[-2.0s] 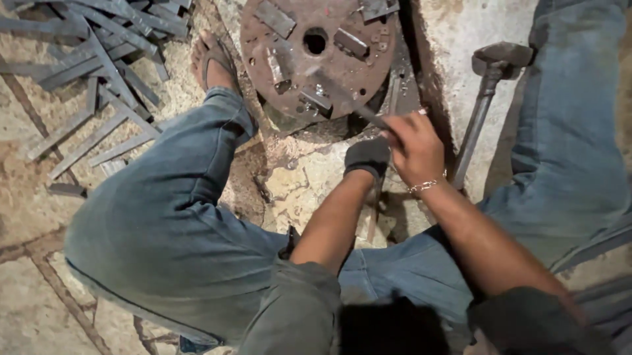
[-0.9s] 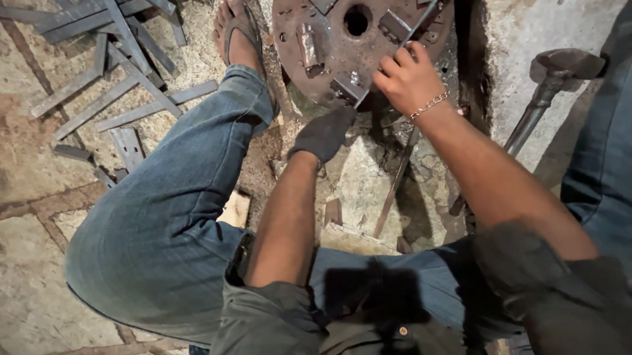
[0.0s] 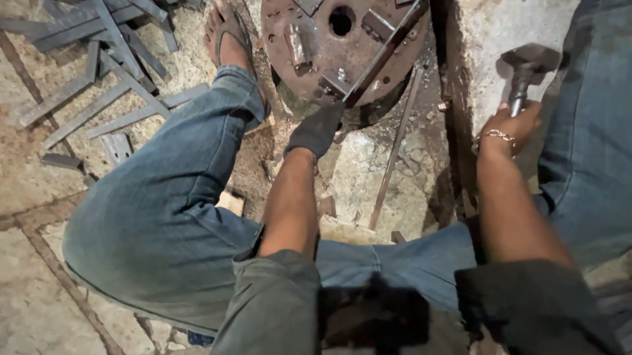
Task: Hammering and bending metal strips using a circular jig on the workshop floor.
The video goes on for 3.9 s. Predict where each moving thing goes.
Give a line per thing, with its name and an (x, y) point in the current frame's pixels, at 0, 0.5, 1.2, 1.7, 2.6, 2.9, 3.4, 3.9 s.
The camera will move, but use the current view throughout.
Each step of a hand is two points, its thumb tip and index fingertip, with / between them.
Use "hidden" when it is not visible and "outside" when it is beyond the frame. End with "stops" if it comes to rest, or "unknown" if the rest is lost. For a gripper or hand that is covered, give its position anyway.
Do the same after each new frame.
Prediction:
steel hammer: (517, 101) (388, 116) (394, 142) (401, 150) (374, 138) (378, 121) (393, 125) (378, 130)
right hand: (501, 109)/(521, 108) (388, 137)/(401, 125) (386, 147)/(401, 131) (384, 157)/(399, 135) (372, 155)/(387, 144) (379, 137)/(398, 130) (388, 137)/(406, 133) (377, 143)/(394, 135)

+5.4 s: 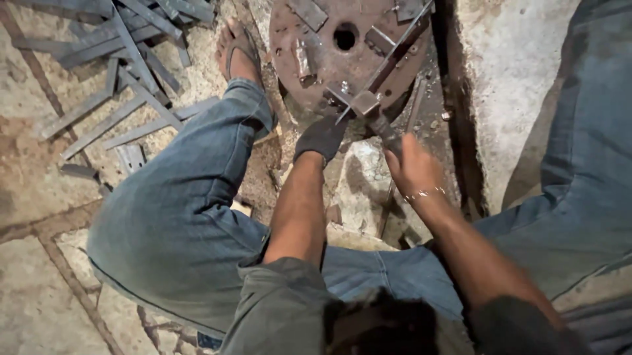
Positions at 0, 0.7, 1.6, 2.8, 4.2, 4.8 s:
long flat grey metal strip: (385, 62) (412, 64) (481, 107) (471, 109) (475, 99) (474, 98)
steel hammer: (387, 136) (520, 118) (540, 120) stops
thin rusty metal bar: (393, 180) (393, 180) (393, 180) (465, 114) (460, 118) (455, 118)
left hand: (345, 116)/(339, 120) (388, 110)/(376, 117) (416, 130)/(397, 128) (461, 74)/(456, 65) (470, 72)/(465, 68) (469, 69)/(463, 69)
right hand: (387, 151)/(404, 142) (499, 128)/(527, 115) (483, 119)/(481, 119) (467, 120)/(467, 129) (470, 114)/(469, 123) (468, 114)/(466, 122)

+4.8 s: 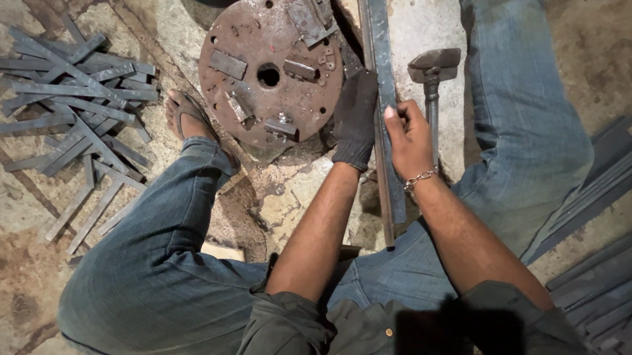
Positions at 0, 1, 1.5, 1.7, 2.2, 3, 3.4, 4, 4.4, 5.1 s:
long flat grey metal strip: (388, 97) (393, 101) (398, 106) (391, 129) (368, 121) (296, 92) (300, 91) (294, 99) (296, 99) (298, 94)
steel hammer: (432, 104) (432, 104) (432, 104) (432, 104) (432, 104) (433, 103) (339, 113) (303, 106) (302, 117) (303, 99)
thin rusty metal bar: (378, 118) (376, 118) (361, 161) (360, 167) (351, 168) stops
left hand: (368, 75)/(371, 74) (368, 84)/(366, 80) (369, 154)/(357, 156) (365, 147)/(359, 143) (349, 134)/(342, 126) (279, 130)/(283, 142) (284, 140)/(287, 134) (277, 133)/(281, 146) (282, 137)/(285, 138) (280, 146)/(285, 136)
right hand: (388, 112)/(391, 118) (390, 111)/(394, 120) (401, 107)/(403, 114) (393, 119)/(394, 129) (409, 117)/(405, 128) (434, 112)/(456, 108) (359, 128)/(376, 123) (328, 122)/(345, 121) (327, 124)/(349, 119) (323, 127)/(342, 119)

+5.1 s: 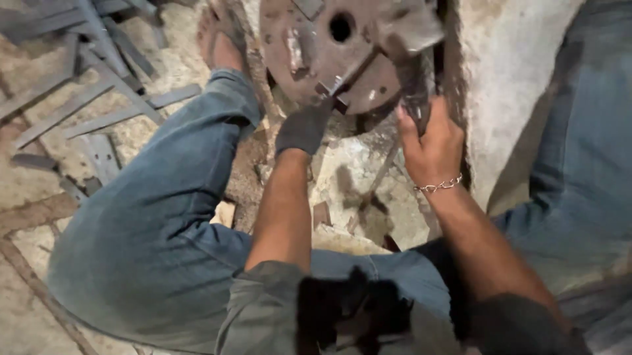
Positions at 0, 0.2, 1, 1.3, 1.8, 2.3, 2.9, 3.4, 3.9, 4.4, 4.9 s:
long flat grey metal strip: (359, 63) (355, 61) (349, 69) (353, 56) (419, 80) (498, 115) (472, 106) (463, 95) (462, 104) (467, 98) (470, 96)
steel hammer: (415, 79) (478, 93) (403, 99) (472, 108) (527, 113) stops
thin rusty metal bar: (391, 156) (391, 156) (391, 156) (391, 156) (391, 156) (394, 157) (409, 143) (442, 112) (441, 119) (443, 117) (448, 116)
left hand: (322, 115)/(327, 106) (328, 110)/(327, 106) (320, 115)/(324, 100) (325, 111)/(328, 101) (409, 101)/(411, 134) (409, 142)/(386, 138) (417, 143)/(405, 132) (450, 76)/(451, 71) (450, 80)/(448, 78) (454, 80)/(453, 77) (458, 78)/(456, 79)
right hand: (397, 113)/(417, 109) (421, 111)/(435, 106) (392, 118)/(412, 119) (446, 123)/(465, 127) (429, 108)/(435, 102) (502, 117)/(494, 120) (466, 121)/(463, 124) (455, 114)/(455, 120) (457, 114)/(456, 120) (465, 104)/(461, 111) (467, 105)/(461, 112)

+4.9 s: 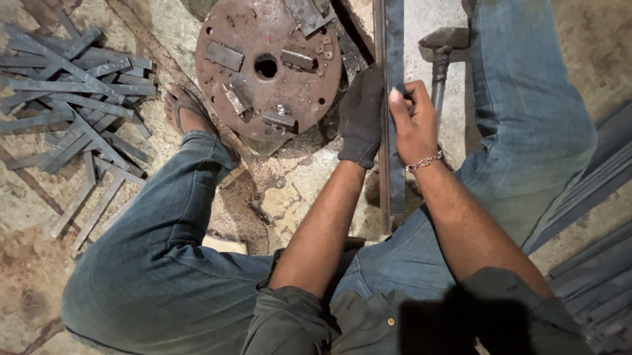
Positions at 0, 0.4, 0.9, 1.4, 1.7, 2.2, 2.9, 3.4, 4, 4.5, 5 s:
long flat grey metal strip: (395, 84) (392, 85) (391, 83) (372, 83) (329, 86) (290, 92) (286, 87) (287, 88) (295, 86) (296, 81) (288, 72)
steel hammer: (439, 79) (439, 79) (439, 79) (439, 79) (439, 79) (430, 97) (333, 132) (293, 116) (307, 113) (313, 124) (435, 90)
thin rusty metal bar: (382, 108) (379, 109) (351, 141) (349, 159) stops
left hand: (374, 73)/(381, 72) (372, 80)/(374, 74) (357, 138)/(348, 143) (352, 134)/(345, 139) (313, 120)/(326, 146) (279, 128)/(279, 137) (275, 125)/(275, 138) (276, 126)/(277, 142) (282, 129)/(278, 138) (282, 128)/(278, 145) (296, 132)/(303, 152)
right hand: (393, 93)/(395, 101) (390, 93)/(394, 98) (387, 95)/(393, 98) (371, 93)/(373, 91) (331, 87)/(331, 88) (420, 101)/(446, 83) (351, 141)/(363, 132) (318, 132)/(338, 127) (321, 139)/(340, 134) (326, 145)/(345, 137) (425, 107)/(446, 92)

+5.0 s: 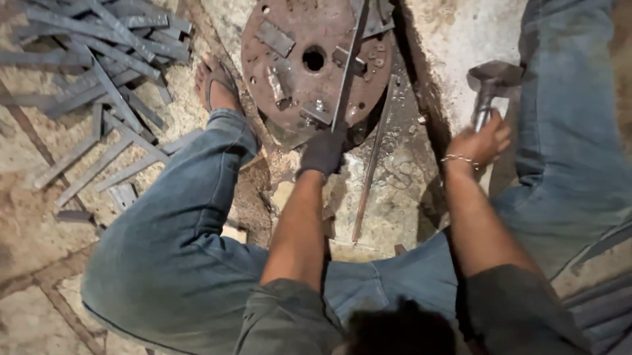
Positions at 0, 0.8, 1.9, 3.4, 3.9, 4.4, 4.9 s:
long flat grey metal strip: (350, 64) (448, 114) (434, 127) (438, 122) stops
thin rusty metal bar: (374, 158) (364, 159) (413, 123) (418, 127) stops
left hand: (345, 122)/(343, 144) (376, 159)/(360, 158) (426, 107)/(425, 92) (427, 100)/(425, 90) stops
right hand: (465, 125)/(489, 115) (451, 111)/(443, 102) (435, 121)/(436, 108) (440, 113)/(443, 98) stops

